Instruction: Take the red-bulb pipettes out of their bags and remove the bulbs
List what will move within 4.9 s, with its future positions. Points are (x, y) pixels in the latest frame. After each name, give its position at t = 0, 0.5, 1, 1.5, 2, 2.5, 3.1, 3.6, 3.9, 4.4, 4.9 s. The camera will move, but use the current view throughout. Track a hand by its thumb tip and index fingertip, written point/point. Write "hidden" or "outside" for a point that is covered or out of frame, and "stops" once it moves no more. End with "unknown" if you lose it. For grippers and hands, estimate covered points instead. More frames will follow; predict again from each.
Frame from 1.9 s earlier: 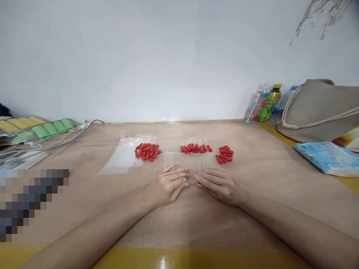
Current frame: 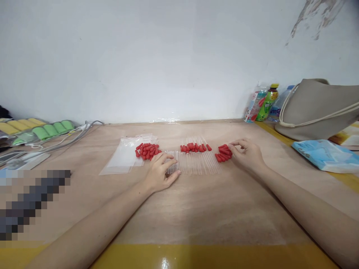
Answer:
clear glass pipette tube: (203, 140) (203, 140) (197, 137) (191, 172) (191, 176) (192, 177) (172, 152) (173, 161) hidden hidden hidden
red rubber bulb: (209, 147) (209, 147) (210, 142) (199, 172) (199, 177) (201, 178) (228, 133) (218, 141) (214, 148) stops
left hand: (179, 171)/(179, 163) (180, 171)/(179, 163) (174, 165)/(174, 150) (188, 175)/(191, 168) (189, 178)/(191, 176) (185, 181)/(189, 179) (167, 158)/(172, 153) (179, 169)/(179, 164) stops
right hand: (231, 145)/(229, 146) (208, 147)/(212, 149) (206, 143)/(205, 136) (200, 172)/(195, 170) (198, 179)/(193, 175) (204, 180)/(196, 177) (228, 135)/(227, 130) (217, 142)/(218, 142) (213, 147)/(216, 147) (202, 143)/(206, 146) (202, 146)/(206, 149)

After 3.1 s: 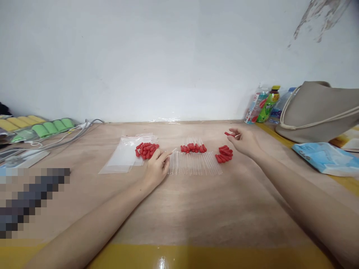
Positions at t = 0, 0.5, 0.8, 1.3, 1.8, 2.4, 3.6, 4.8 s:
clear glass pipette tube: (172, 152) (173, 161) hidden hidden hidden hidden hidden hidden
red rubber bulb: (229, 134) (219, 142) (215, 149) stops
clear glass pipette tube: hidden hidden (201, 141) (201, 141) (199, 141) (188, 173) (177, 161) (174, 160)
red rubber bulb: hidden hidden (204, 148) (204, 148) (204, 147) (199, 173) (218, 157) (218, 145)
left hand: (167, 158)/(173, 154) (179, 169)/(179, 164) (179, 170)/(179, 166) (179, 169)/(179, 166) (178, 169)/(179, 165) (184, 175)/(189, 169) (172, 165)/(175, 163) (177, 167)/(179, 162)
right hand: (228, 136)/(228, 131) (218, 143)/(219, 143) (214, 147)/(216, 147) (203, 144)/(207, 146) (202, 146)/(206, 149) (206, 175)/(201, 173) (215, 167)/(212, 165) (216, 141)/(220, 145)

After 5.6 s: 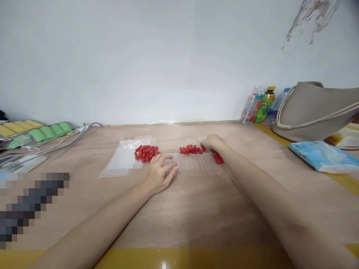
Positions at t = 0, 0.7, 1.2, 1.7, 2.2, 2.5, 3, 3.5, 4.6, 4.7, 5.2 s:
clear glass pipette tube: (199, 140) (192, 177) (193, 181) (194, 184) (182, 158) (177, 156) (180, 161) hidden hidden hidden hidden
red rubber bulb: (203, 147) (200, 177) (200, 181) (203, 185) (219, 158) (226, 135) (216, 146) (217, 146) hidden hidden hidden
clear glass pipette tube: hidden hidden hidden hidden hidden hidden hidden hidden (189, 140) (187, 139) (188, 172)
red rubber bulb: hidden hidden hidden hidden hidden hidden hidden hidden (194, 142) (196, 142) (198, 171)
left hand: (175, 168)/(178, 166) (189, 181)/(193, 173) (190, 183)/(193, 181) (187, 187)/(192, 185) (174, 165)/(179, 159) (174, 161)/(180, 159) (184, 171)/(187, 167) (179, 170)/(185, 168) (181, 171)/(182, 159) (180, 170)/(182, 155) (186, 174)/(187, 171)
right hand: (205, 148)/(206, 148) (200, 178)/(197, 175) (200, 184)/(196, 180) (204, 187)/(197, 184) (220, 161)/(216, 156) (226, 137)/(227, 135) (216, 144)/(218, 145) (217, 139)/(218, 142) (194, 140)/(192, 142) (198, 142)/(194, 141) (208, 171)/(200, 170)

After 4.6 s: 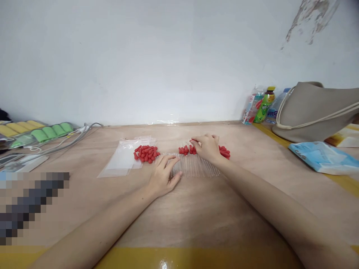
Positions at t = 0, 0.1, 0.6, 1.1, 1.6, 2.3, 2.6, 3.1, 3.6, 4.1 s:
clear glass pipette tube: (188, 140) (186, 140) (187, 173) (190, 176) (181, 168) (182, 157) (183, 163) hidden hidden hidden
red rubber bulb: (193, 142) (195, 142) (196, 172) (197, 176) (212, 164) (223, 135) (220, 141) (220, 145) hidden hidden
left hand: (180, 171)/(181, 159) (179, 170)/(181, 155) (185, 174)/(186, 171) (188, 180)/(191, 178) (172, 170)/(177, 166) (182, 167)/(185, 168) (190, 174)/(190, 167) (187, 172)/(188, 169) (186, 174)/(186, 165) (187, 176)/(188, 167)
right hand: (193, 140)/(191, 142) (197, 143)/(193, 142) (206, 171)/(198, 171) (194, 178)/(190, 176) (211, 165)/(209, 164) (223, 137)/(222, 136) (222, 143)/(221, 142) (222, 144)/(218, 141) (207, 143)/(208, 144) (198, 147)/(198, 151)

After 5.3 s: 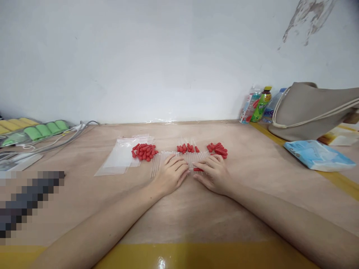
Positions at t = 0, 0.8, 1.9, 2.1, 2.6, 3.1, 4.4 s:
clear glass pipette tube: (189, 170) (191, 174) (182, 155) (183, 160) hidden hidden hidden
red rubber bulb: (198, 170) (198, 176) (222, 132) (215, 138) (219, 145) hidden hidden
clear glass pipette tube: hidden hidden (195, 142) (195, 142) (195, 142) (194, 143) (191, 174)
red rubber bulb: (197, 149) (197, 149) (197, 149) (197, 149) (197, 149) (197, 150) (199, 175)
left hand: (188, 172)/(190, 169) (189, 177)/(191, 177) (178, 160)/(182, 160) (183, 164)/(186, 165) (186, 174)/(186, 166) (183, 177)/(187, 167) (188, 176)/(192, 173)
right hand: (196, 175)/(194, 166) (198, 178)/(193, 174) (222, 134)/(224, 130) (216, 138)/(216, 139) (219, 139)/(218, 140) (194, 148)/(199, 149) (198, 175)/(191, 170)

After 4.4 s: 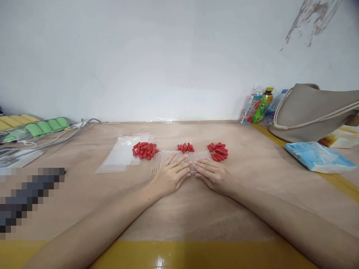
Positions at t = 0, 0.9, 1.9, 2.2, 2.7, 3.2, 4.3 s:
clear glass pipette tube: (191, 173) (194, 177) (184, 153) (186, 156) hidden hidden hidden
red rubber bulb: (199, 173) (202, 179) (223, 136) (221, 136) (219, 144) hidden hidden
clear glass pipette tube: hidden hidden hidden hidden (190, 141) (190, 141) (189, 162)
red rubber bulb: hidden hidden hidden hidden (192, 148) (192, 148) (199, 162)
left hand: (189, 175)/(192, 172) (188, 180)/(192, 177) (178, 158)/(182, 154) (183, 161)/(187, 163) (194, 173)/(193, 162) (183, 171)/(186, 163) (187, 164)/(189, 162)
right hand: (198, 175)/(192, 169) (204, 181)/(196, 176) (219, 138)/(221, 134) (221, 138)/(220, 137) (220, 143)/(219, 144) (196, 142)/(199, 146) (203, 163)/(202, 161)

